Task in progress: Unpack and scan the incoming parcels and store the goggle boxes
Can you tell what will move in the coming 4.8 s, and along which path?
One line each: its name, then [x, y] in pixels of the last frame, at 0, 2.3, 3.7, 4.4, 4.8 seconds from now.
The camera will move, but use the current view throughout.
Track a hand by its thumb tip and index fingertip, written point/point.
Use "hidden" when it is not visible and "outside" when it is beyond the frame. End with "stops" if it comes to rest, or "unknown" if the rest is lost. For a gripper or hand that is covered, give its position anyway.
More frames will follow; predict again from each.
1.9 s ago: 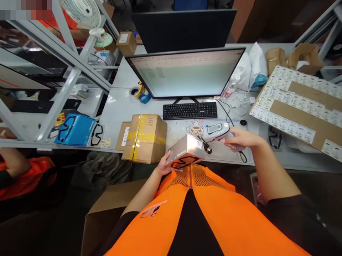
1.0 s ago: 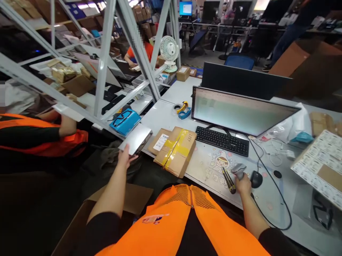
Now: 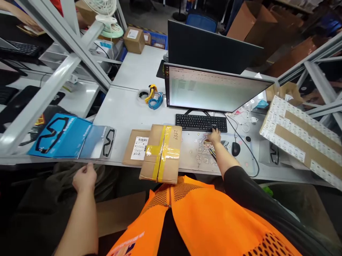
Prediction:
small brown cardboard parcel: [137, 147] [191, 154] [197, 151] stops
left hand: [94, 162]/[94, 164] [199, 177]/[177, 154] [198, 166]/[188, 146] stops
right hand: [208, 134]/[212, 129] [197, 146]/[191, 143] [224, 146]/[227, 142] [221, 134]/[221, 129] [215, 132]/[214, 129]

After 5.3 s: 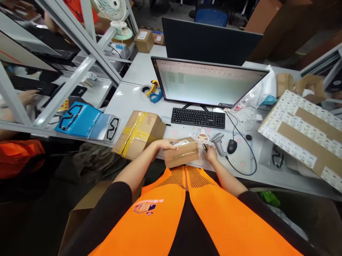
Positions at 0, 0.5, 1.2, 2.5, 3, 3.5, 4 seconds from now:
small brown cardboard parcel: [181, 152] [184, 150] [182, 149] [177, 146] [181, 153] stops
yellow and black utility knife: [205, 149] [198, 146] [199, 145] [194, 165] [201, 158] [201, 159] [207, 164]
left hand: [179, 151]/[180, 143] [174, 147]/[173, 139] [172, 144]/[172, 140] [171, 135]/[172, 131] [169, 145]/[170, 140] [169, 143]/[169, 143] [166, 142]/[169, 142]
right hand: [206, 151]/[207, 146] [200, 144]/[199, 144] [199, 146]/[199, 141] [196, 168]/[197, 161] [201, 158]/[201, 156] [201, 158]/[200, 155] [205, 165]/[204, 161]

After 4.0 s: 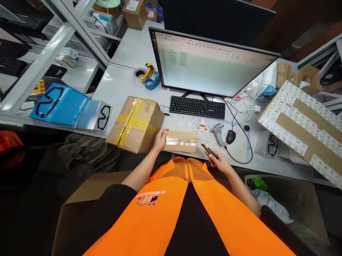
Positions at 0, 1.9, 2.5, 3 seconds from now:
yellow and black utility knife: [209, 153] [208, 138] stops
left hand: [165, 130]/[168, 130] [176, 131]/[182, 129] [177, 121]/[178, 122] [176, 147]/[176, 146]
right hand: [207, 154]/[204, 150] [179, 154]/[179, 149] [181, 159]/[182, 152] [188, 148]/[189, 148]

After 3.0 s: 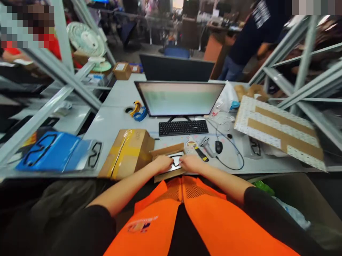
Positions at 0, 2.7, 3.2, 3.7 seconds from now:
handheld barcode scanner: [206, 145] [206, 145] [204, 144] [211, 139]
white and silver goggle box: [175, 161] hidden [175, 156] [179, 151]
right hand: [180, 165]/[181, 165] [284, 161]/[286, 158] [205, 151]/[210, 146] [211, 143]/[211, 145]

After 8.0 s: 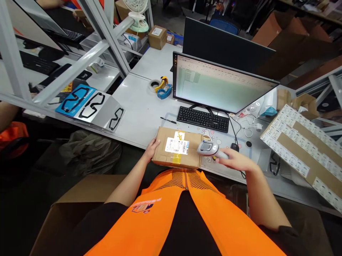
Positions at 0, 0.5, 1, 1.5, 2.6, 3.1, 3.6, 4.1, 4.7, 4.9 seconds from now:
handheld barcode scanner: [209, 149] [219, 139] hidden hidden [219, 153] stops
cardboard parcel with yellow tape: [177, 148] [177, 148] [179, 148] [178, 147] [173, 141] [174, 146] stops
yellow and black utility knife: [212, 151] [212, 151] [212, 151] [212, 151] hidden [193, 132] [160, 153] [170, 144] [192, 128] [194, 129]
left hand: [161, 140]/[162, 138] [159, 141]/[157, 140] [163, 166]/[160, 150] [161, 161]/[160, 150] [150, 140]/[147, 137] [163, 160]/[151, 140] [164, 162]/[152, 141] [163, 163]/[152, 140] [164, 161]/[153, 139] [167, 148]/[159, 135]
right hand: [215, 159]/[213, 157] [217, 146]/[219, 146] unknown

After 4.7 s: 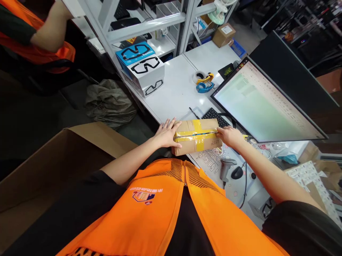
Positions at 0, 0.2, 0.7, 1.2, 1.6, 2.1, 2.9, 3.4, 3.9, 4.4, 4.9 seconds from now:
cardboard parcel with yellow tape: [197, 137] [197, 137] [198, 138] [198, 144] [198, 148] [201, 148] [203, 149] [204, 155] [213, 159] [203, 152] [206, 153]
yellow and black utility knife: [220, 132] [221, 134] [223, 137] [236, 141] [231, 152] [234, 177] [231, 172] [240, 173] [198, 132] [245, 148] hidden
left hand: [182, 146]/[181, 122] [191, 137]/[189, 121] [191, 139]/[191, 128] [190, 139]/[191, 132] [191, 141]/[193, 134] [198, 125]/[191, 131] [194, 159]/[197, 152] [195, 159]/[198, 160] [209, 172]/[209, 175] [194, 167]/[193, 162] [193, 148]/[191, 150]
right hand: [218, 134]/[219, 133] [217, 135]/[218, 134] [220, 138]/[220, 137] [228, 133]/[229, 137] [222, 141]/[222, 145] [224, 163]/[224, 168] [226, 156]/[224, 160] [237, 159]/[233, 164] [197, 137]/[199, 135] [241, 131]/[241, 136] unknown

